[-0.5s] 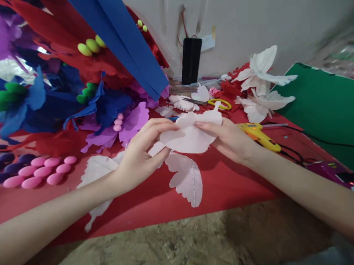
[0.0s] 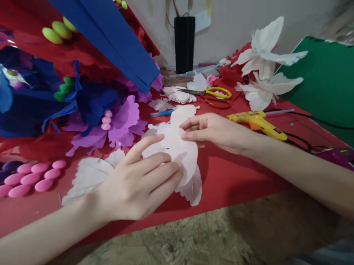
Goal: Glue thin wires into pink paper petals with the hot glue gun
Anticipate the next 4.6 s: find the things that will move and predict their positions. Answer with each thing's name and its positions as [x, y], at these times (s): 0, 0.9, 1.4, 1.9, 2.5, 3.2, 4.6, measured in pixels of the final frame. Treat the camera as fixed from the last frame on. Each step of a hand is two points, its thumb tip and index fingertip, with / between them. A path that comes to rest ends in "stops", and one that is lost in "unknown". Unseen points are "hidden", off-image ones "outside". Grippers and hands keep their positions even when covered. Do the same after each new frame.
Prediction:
pale pink paper petal: [180, 152] [187, 168] [188, 169] [189, 168] [189, 169] stops
left hand: [172, 173]/[178, 179] [171, 185]/[188, 194] [178, 190]/[191, 197] [186, 191]/[191, 194] [183, 189]/[194, 194] [184, 191]/[194, 195] [194, 205]/[201, 180]
right hand: [177, 145]/[177, 137] [184, 150]/[182, 154] [185, 150]/[184, 154] [182, 151]/[183, 154] [183, 151]/[180, 154] [182, 151]/[183, 155] [188, 151]/[184, 155]

